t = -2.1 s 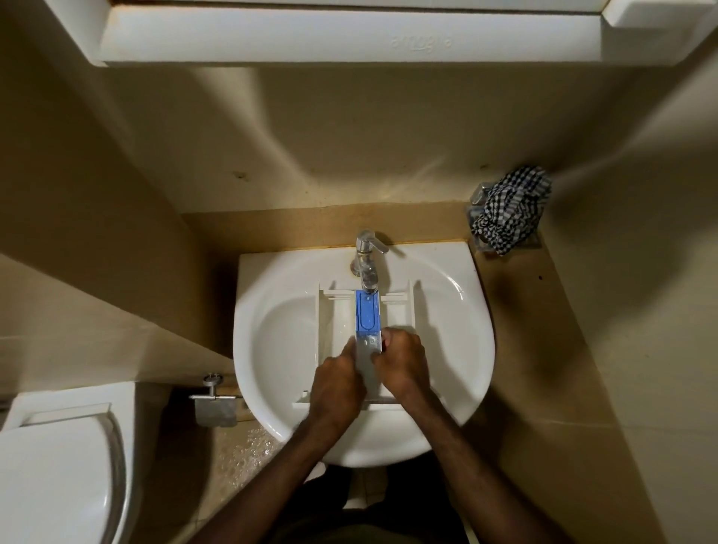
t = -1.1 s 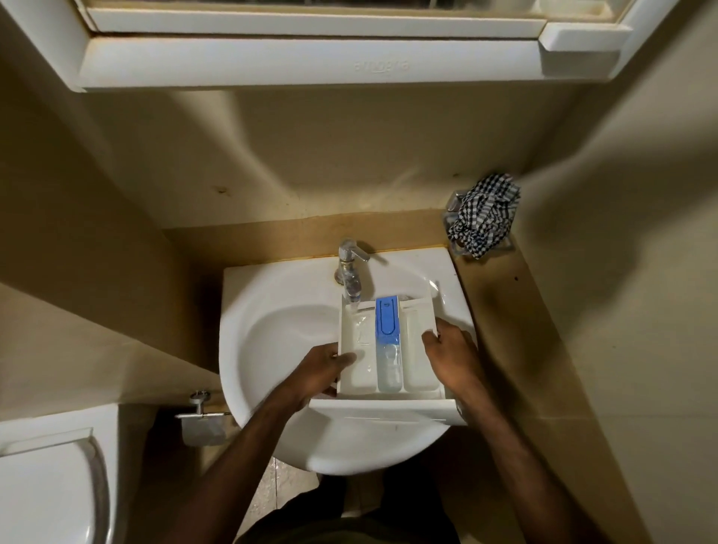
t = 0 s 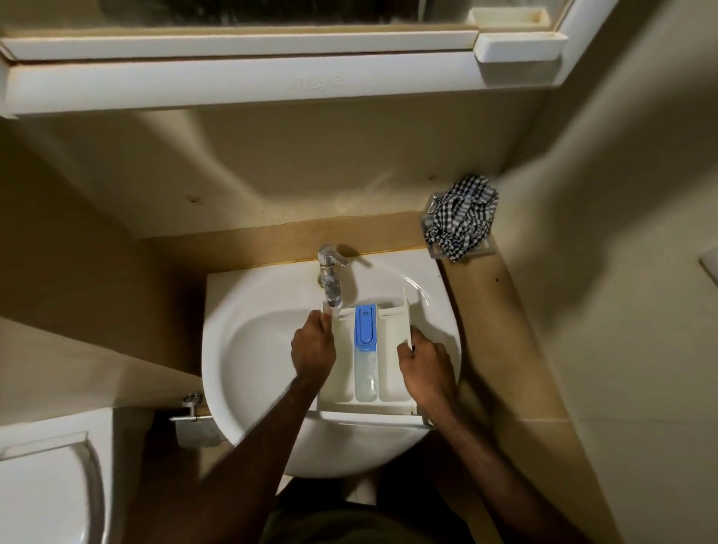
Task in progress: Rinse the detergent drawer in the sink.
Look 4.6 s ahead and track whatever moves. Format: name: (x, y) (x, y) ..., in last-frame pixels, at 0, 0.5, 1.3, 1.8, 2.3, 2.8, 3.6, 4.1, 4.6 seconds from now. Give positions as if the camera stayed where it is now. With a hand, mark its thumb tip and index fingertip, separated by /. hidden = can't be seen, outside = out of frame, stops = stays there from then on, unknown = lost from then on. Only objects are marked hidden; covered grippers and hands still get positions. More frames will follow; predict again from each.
white detergent drawer with blue insert: (366, 359) (364, 359) (365, 361) (364, 360) (368, 359) (369, 358) (365, 359) (359, 347) (358, 340)
left hand: (325, 310)/(325, 328) (332, 328)/(327, 327) (342, 327)/(324, 318) (330, 341)/(319, 305) (348, 351)/(357, 315) (343, 360)/(352, 328) (326, 375)/(329, 370) (319, 348)/(331, 338) (334, 359)/(339, 327)
right hand: (403, 341)/(404, 332) (403, 343)/(406, 331) (402, 347)/(405, 336) (401, 346)/(405, 335) (405, 346)/(411, 336) (403, 349)/(416, 334) (402, 350)/(412, 339) (395, 354)/(411, 341) (388, 364)/(401, 354)

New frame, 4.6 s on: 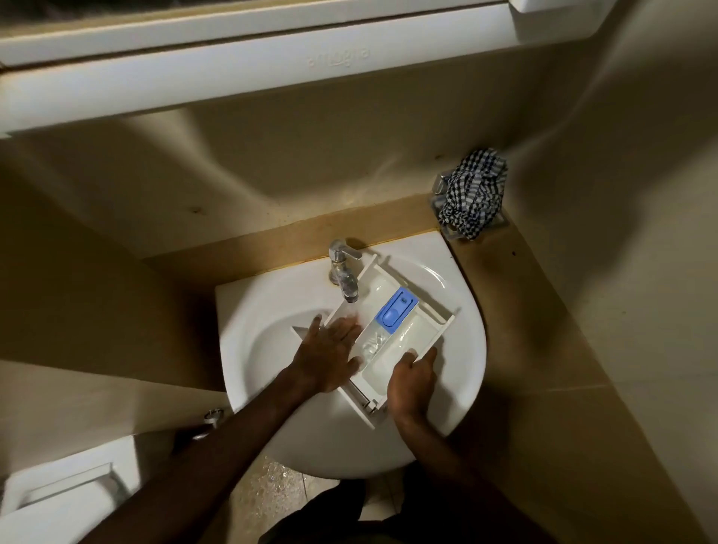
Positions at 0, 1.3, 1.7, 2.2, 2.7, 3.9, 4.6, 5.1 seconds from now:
white detergent drawer with blue insert: (380, 333) (376, 335) (376, 335) (372, 338) (365, 339) (374, 342) (384, 351) (392, 349)
left hand: (360, 355)/(358, 323) (352, 347)/(356, 327) (374, 346)/(376, 304) (365, 343)/(365, 316) (342, 341)/(343, 316) (361, 299)/(349, 303) (337, 346)/(342, 335) (346, 313)/(346, 327)
right hand: (414, 353)/(425, 341) (405, 361)/(416, 350) (401, 363)/(414, 351) (395, 367)/(407, 353) (376, 361)/(389, 351) (390, 305)/(407, 300) (393, 343)/(432, 298) (396, 350)/(447, 301)

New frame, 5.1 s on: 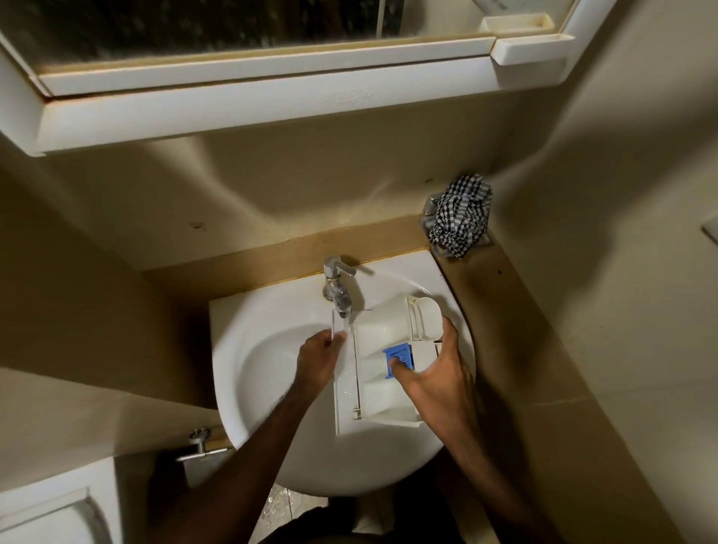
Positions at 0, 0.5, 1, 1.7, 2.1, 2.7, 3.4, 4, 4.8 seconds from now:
white detergent drawer with blue insert: (385, 363) (385, 363) (386, 361) (381, 361) (384, 366) (380, 365) (398, 343) (403, 341) (390, 339)
left hand: (339, 328)/(339, 342) (338, 324)/(338, 330) (349, 329)/(343, 327) (349, 333)/(343, 360) (345, 332)/(346, 353) (351, 323)/(340, 343) (359, 316)/(344, 331) (350, 322)/(349, 326) (341, 317)/(351, 324)
right hand: (390, 363)/(438, 315) (390, 363)/(441, 315) (390, 361)/(444, 317) (375, 366)/(434, 322) (379, 367)/(443, 329) (400, 348)/(409, 342) (424, 332)/(436, 333) (435, 333)/(445, 335) (398, 355)/(421, 297)

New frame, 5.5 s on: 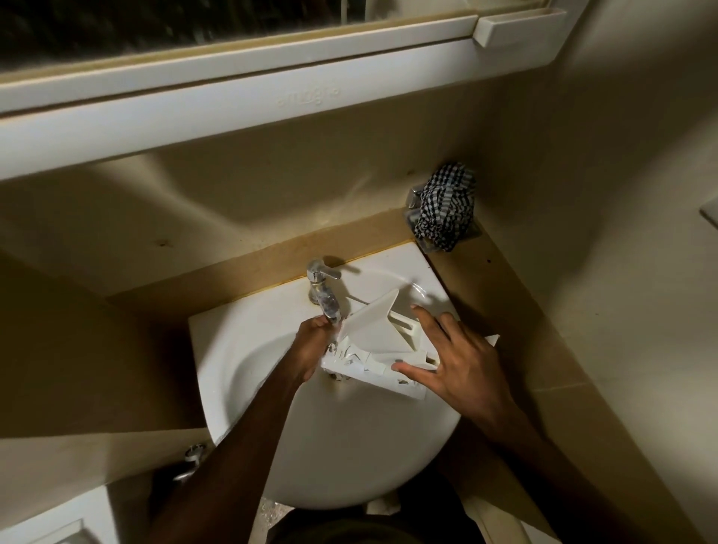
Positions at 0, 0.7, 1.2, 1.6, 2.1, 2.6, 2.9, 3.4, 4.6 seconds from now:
white detergent drawer with blue insert: (385, 343) (387, 343) (388, 340) (391, 348) (379, 358) (375, 385) (359, 397) (326, 371) (336, 361)
left hand: (340, 321)/(347, 329) (333, 319)/(338, 318) (330, 324)/(339, 328) (332, 333)/(351, 339) (327, 346)/(335, 343) (305, 361)/(318, 372) (297, 365)/(324, 367) (306, 376)/(265, 365) (325, 373)/(282, 342)
right hand: (396, 362)/(422, 307) (391, 353)/(434, 302) (389, 345)/(437, 303) (399, 338)/(450, 310) (389, 362)/(436, 349) (403, 367)/(417, 366) (383, 365)/(388, 359) (365, 328)/(374, 312) (350, 336)/(348, 308)

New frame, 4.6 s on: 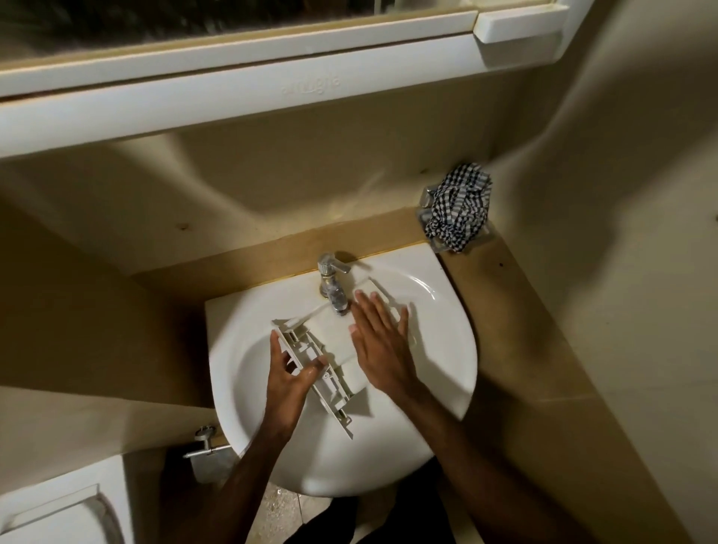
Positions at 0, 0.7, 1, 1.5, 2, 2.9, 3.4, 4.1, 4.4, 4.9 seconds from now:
white detergent drawer with blue insert: (340, 351) (341, 349) (342, 348) (339, 348) (340, 347) (331, 352) (330, 354) (338, 357) (323, 377) (323, 376)
left hand: (328, 361)/(289, 328) (326, 360)/(292, 324) (329, 357)/(289, 324) (328, 357)/(286, 325) (328, 359)/(286, 325) (312, 360)/(279, 327) (308, 361)/(277, 328) (314, 367)/(287, 336) (292, 368)/(254, 345) (318, 379)/(261, 367)
right hand: (355, 327)/(355, 300) (334, 353)/(317, 322) (347, 375)/(335, 343) (359, 344)/(375, 311) (404, 341)/(385, 365) (387, 338)/(407, 328) (344, 356)/(358, 322) (365, 347)/(380, 314) (366, 374)/(377, 338) (323, 436)/(332, 391)

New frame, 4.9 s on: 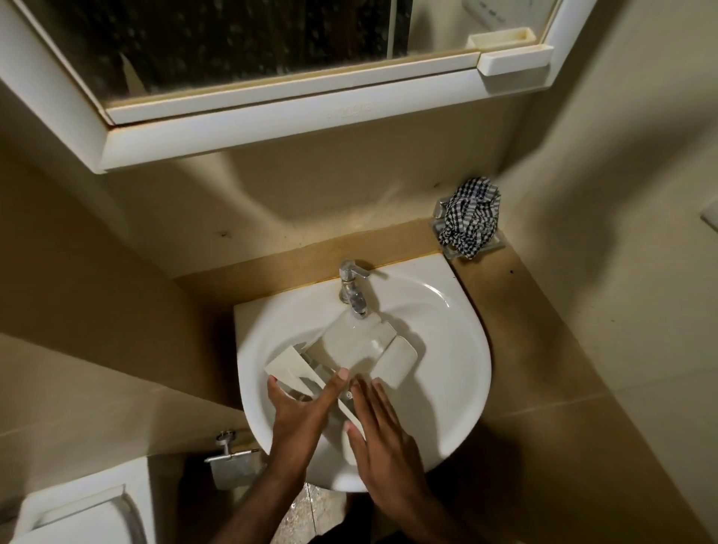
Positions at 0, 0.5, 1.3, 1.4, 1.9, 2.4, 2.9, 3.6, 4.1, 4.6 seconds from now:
white detergent drawer with blue insert: (346, 370) (387, 385) (416, 308) (410, 305) (380, 306) (378, 300) (377, 296) (373, 345) (372, 347) (373, 341)
chrome tap lever: (355, 269) (355, 269) (345, 282) (341, 285) hidden hidden hidden (356, 275) stops
left hand: (343, 369)/(287, 361) (295, 298)/(304, 289) (341, 309)/(362, 273) (346, 315)/(362, 276) (357, 310)/(351, 287) (365, 297)/(348, 293) (365, 323)/(337, 299) (368, 353)/(350, 333) (368, 363)/(349, 339) (359, 357)/(347, 338)
right hand: (345, 427)/(353, 385) (432, 383)/(416, 362) (466, 279)/(451, 277) (457, 273)/(442, 272) (420, 225)/(406, 246) (426, 346)/(414, 321) (432, 316)/(428, 316) (417, 345)/(413, 344) (415, 354)/(413, 354) (417, 349)/(414, 348)

